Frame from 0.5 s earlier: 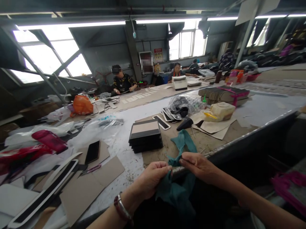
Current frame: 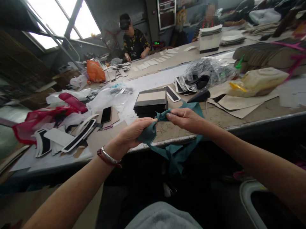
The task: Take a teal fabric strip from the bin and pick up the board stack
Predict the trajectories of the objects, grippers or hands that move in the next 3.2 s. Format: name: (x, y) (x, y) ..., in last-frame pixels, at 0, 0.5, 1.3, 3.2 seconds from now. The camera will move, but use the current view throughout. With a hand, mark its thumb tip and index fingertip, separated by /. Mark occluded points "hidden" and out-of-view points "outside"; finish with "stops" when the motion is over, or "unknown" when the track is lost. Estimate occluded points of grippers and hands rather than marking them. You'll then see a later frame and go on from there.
teal fabric strip: (173, 145) (156, 147) (128, 144) (82, 182)
left hand: (160, 122)/(157, 126) (139, 122)/(138, 128) (105, 149)/(100, 161) (7, 210)/(12, 218)
right hand: (167, 116)/(177, 124) (135, 111)/(142, 118) (149, 115)/(163, 129) (96, 178)/(88, 174)

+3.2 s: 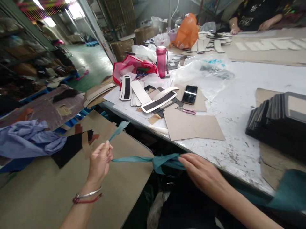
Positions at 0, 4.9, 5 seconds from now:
stack of black and beige boards: (281, 124) (294, 128) (297, 128)
left hand: (111, 140)/(111, 148) outside/(295, 114) outside/(297, 114)

